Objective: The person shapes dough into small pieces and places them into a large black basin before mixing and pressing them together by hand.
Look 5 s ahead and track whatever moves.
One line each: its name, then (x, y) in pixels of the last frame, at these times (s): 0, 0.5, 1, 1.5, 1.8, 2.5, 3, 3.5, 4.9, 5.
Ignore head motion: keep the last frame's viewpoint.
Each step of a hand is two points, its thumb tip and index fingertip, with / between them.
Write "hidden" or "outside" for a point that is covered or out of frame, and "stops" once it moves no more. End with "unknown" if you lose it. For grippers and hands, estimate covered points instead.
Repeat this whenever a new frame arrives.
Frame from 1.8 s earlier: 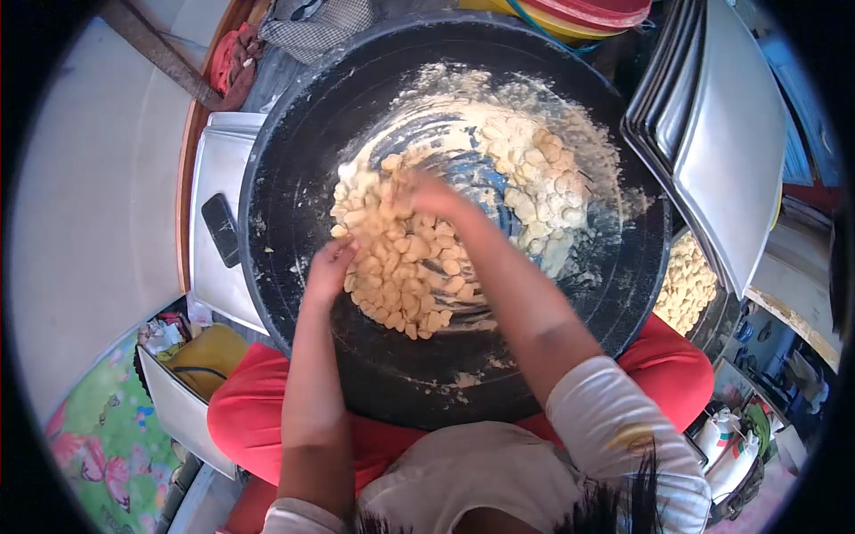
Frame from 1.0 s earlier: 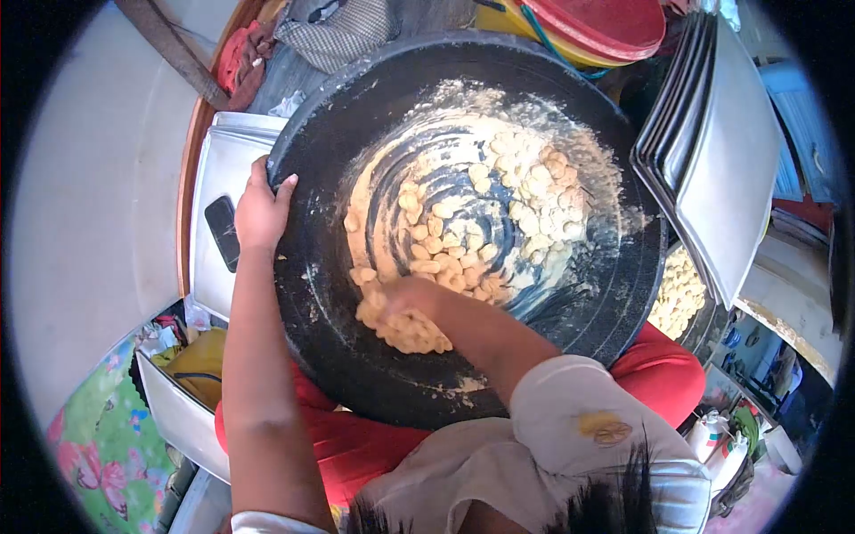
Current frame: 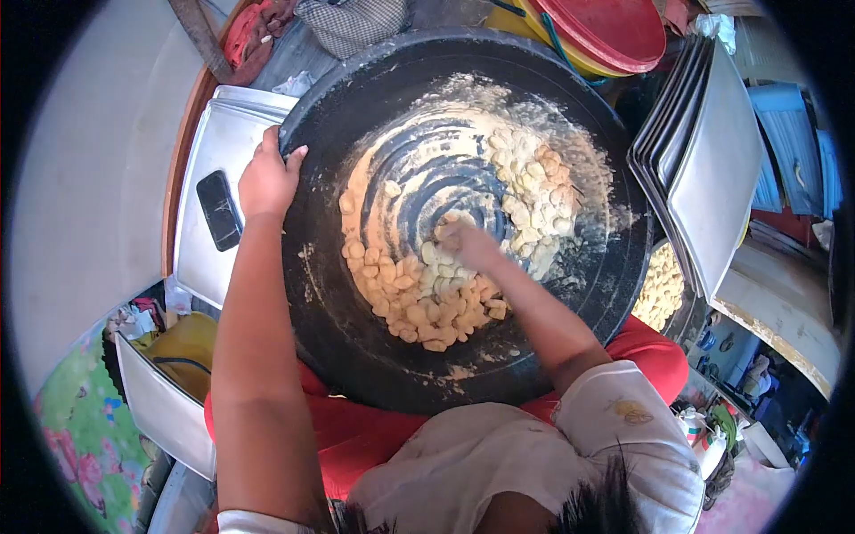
large black basin: (462, 220) (467, 220) (465, 219) (465, 218) (466, 218) (465, 217) (465, 215) (465, 216) (468, 238) (468, 238)
pale yellow dough lump: (537, 190) (537, 190) (528, 179) (524, 175) (520, 163) (499, 171) (495, 169) (489, 154) (510, 491) (509, 513)
pile of crumb-coated dough pieces: (425, 283) (419, 284) (404, 280) stops
left hand: (302, 148)/(275, 130) (301, 147)/(275, 129) (301, 148)/(275, 130) (302, 148)/(274, 130) (302, 148)/(275, 130) (302, 148)/(273, 131) (301, 147)/(274, 131) (302, 147)/(273, 131) (467, 468)/(530, 418) (462, 471)/(521, 422)
right hand: (443, 255)/(449, 247) (403, 274)/(412, 275) (530, 163)/(558, 153) (517, 173)/(544, 159) (506, 181)/(533, 160) (495, 186)/(512, 160) (485, 188)/(500, 158) (474, 173)/(505, 143) (540, 488)/(571, 464) (519, 499)/(531, 498)

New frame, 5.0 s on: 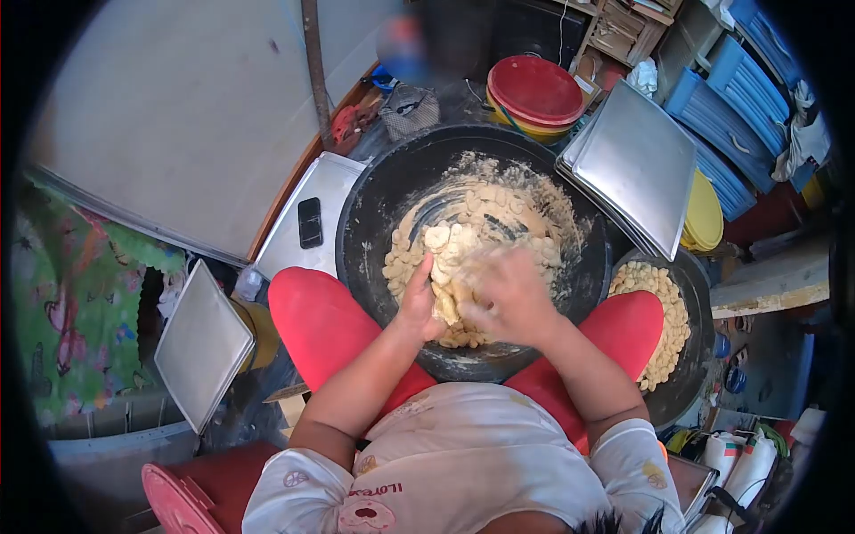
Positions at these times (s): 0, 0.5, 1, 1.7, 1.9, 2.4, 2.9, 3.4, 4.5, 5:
pale yellow dough lump: (453, 267) (463, 238) (467, 223) (448, 223) (447, 219) (454, 209) (452, 209) (462, 214) (470, 244) (471, 252)
left hand: (428, 250)/(468, 243) (443, 233)/(464, 229) (445, 228)/(463, 214) (436, 221)/(440, 205) (439, 220)/(433, 202) (443, 222)/(443, 198) (461, 231)/(445, 200) (457, 240)/(450, 205) (464, 241)/(477, 228) (469, 250)/(480, 233)
right hand: (472, 301)/(471, 265) (469, 267)/(469, 246) (485, 259)/(471, 236) (443, 290)/(453, 257) (454, 272)/(457, 250) (474, 252)/(474, 236) (508, 229)/(503, 216) (467, 272)/(470, 248) (525, 204)/(512, 199) (488, 245)/(491, 216)

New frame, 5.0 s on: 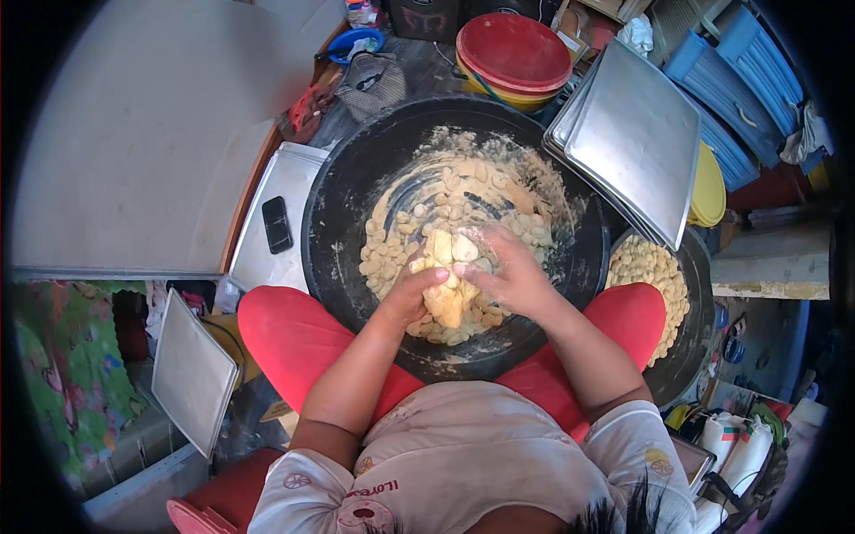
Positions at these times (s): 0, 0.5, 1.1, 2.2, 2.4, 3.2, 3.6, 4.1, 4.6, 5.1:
left hand: (444, 272)/(457, 243) (434, 267)/(459, 251) (437, 270)/(465, 254) (424, 258)/(457, 241) (424, 259)/(464, 244) (408, 240)/(450, 235) (408, 239)/(449, 233) (407, 238)/(446, 233) (406, 236)/(450, 233) (400, 233)/(445, 229)
right hand: (466, 270)/(469, 231) (482, 270)/(473, 230) (513, 212)/(509, 199) (465, 272)/(461, 240) (486, 236)/(485, 220) (501, 242)/(484, 208) (491, 239)/(477, 206) (495, 231)/(492, 219) (529, 197)/(509, 197) (548, 192)/(526, 228)

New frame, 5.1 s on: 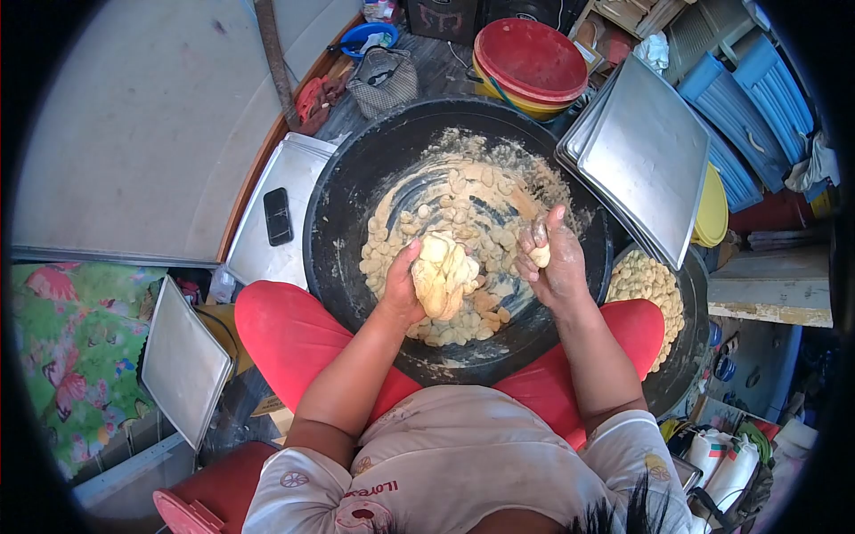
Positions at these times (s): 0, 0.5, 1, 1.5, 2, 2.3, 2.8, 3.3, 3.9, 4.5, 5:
pale yellow dough lump: (442, 275) (446, 280) (442, 274) (447, 286) (457, 297) (454, 295) (453, 293) (451, 282) (443, 276) (434, 274) (440, 262)
left hand: (411, 238)/(455, 236) (420, 253)/(456, 245) (423, 260)/(458, 238) (431, 253)/(466, 251) (451, 286)/(484, 260) (453, 286)/(475, 242) (444, 279)/(478, 251) (437, 270)/(466, 238) (426, 265)/(458, 232) (416, 255)/(448, 231) (417, 235)/(442, 225)
right hand: (564, 208)/(539, 242) (465, 294)/(468, 252) (560, 214)/(554, 196) (482, 281)/(477, 238) (528, 223)/(515, 227) (472, 281)/(467, 255) (542, 225)/(530, 201) (491, 267)/(490, 252) (511, 238)/(504, 223) (475, 286)/(468, 262) (472, 286)/(478, 242)

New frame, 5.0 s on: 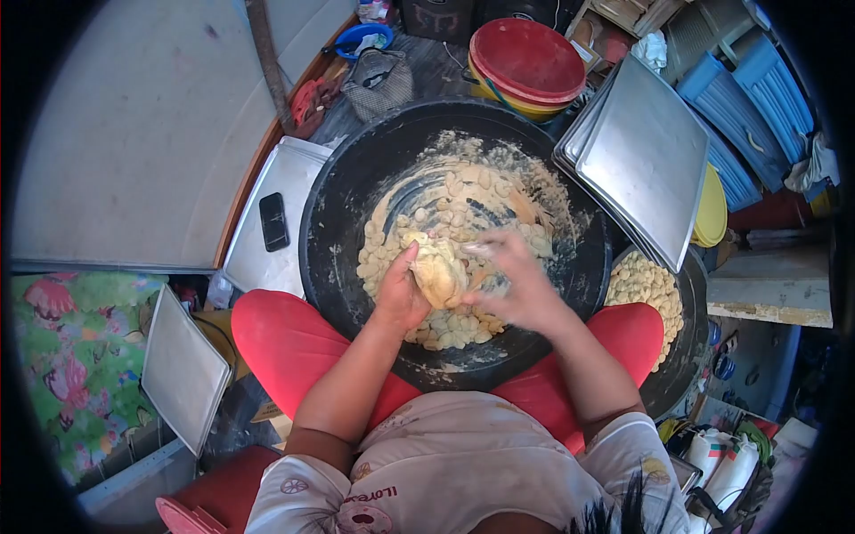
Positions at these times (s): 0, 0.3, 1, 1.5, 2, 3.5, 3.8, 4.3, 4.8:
pale yellow dough lump: (437, 270) (447, 274) (449, 280) (445, 286) (453, 299) (444, 302) (443, 300) (427, 308) (425, 299)
left hand: (413, 243)/(439, 233) (440, 262)/(450, 239) (432, 252)/(459, 248) (424, 251)/(456, 256) (460, 284)/(472, 269) (448, 287)/(456, 270) (448, 276)/(455, 249) (416, 276)/(454, 254) (409, 252)/(444, 240)
right hand: (469, 295)/(475, 251) (464, 285)/(467, 255) (460, 281)/(462, 256) (503, 238)/(489, 235) (482, 252)/(483, 231) (552, 219)/(541, 207) (469, 294)/(459, 253) (469, 274)/(462, 252) (485, 262)/(475, 242)

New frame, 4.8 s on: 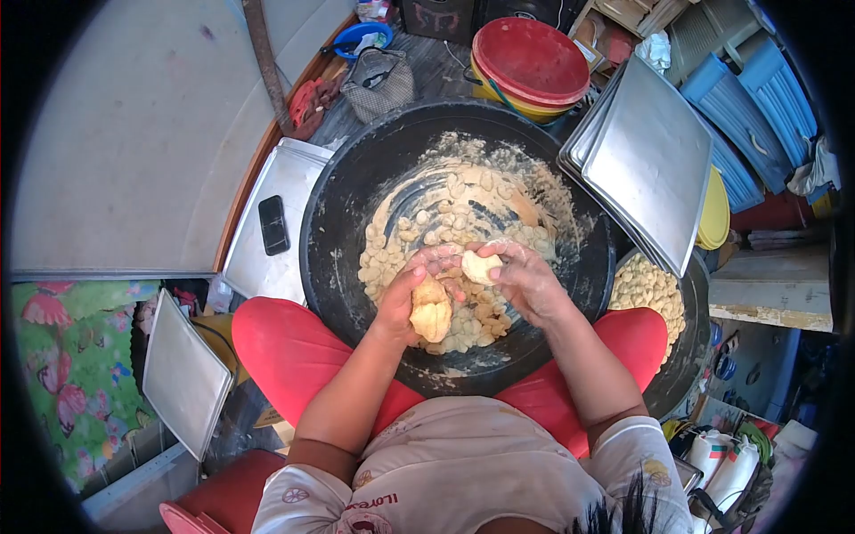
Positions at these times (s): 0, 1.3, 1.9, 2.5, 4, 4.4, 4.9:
pale yellow dough lump: (430, 310) (432, 299) (438, 284) (446, 298) (455, 274) (428, 291) hidden
left hand: (414, 263)/(448, 249) (428, 268)/(438, 250) (445, 272)/(443, 254) (448, 279)/(447, 242) (449, 273)/(450, 246) (436, 264)/(438, 254) (395, 238)/(399, 229)
right hand: (491, 273)/(481, 251) (480, 270)/(482, 247) (515, 236)/(508, 226) (465, 297)/(454, 267) (489, 249)/(488, 235) (493, 244)/(489, 235) (503, 232)/(496, 217)

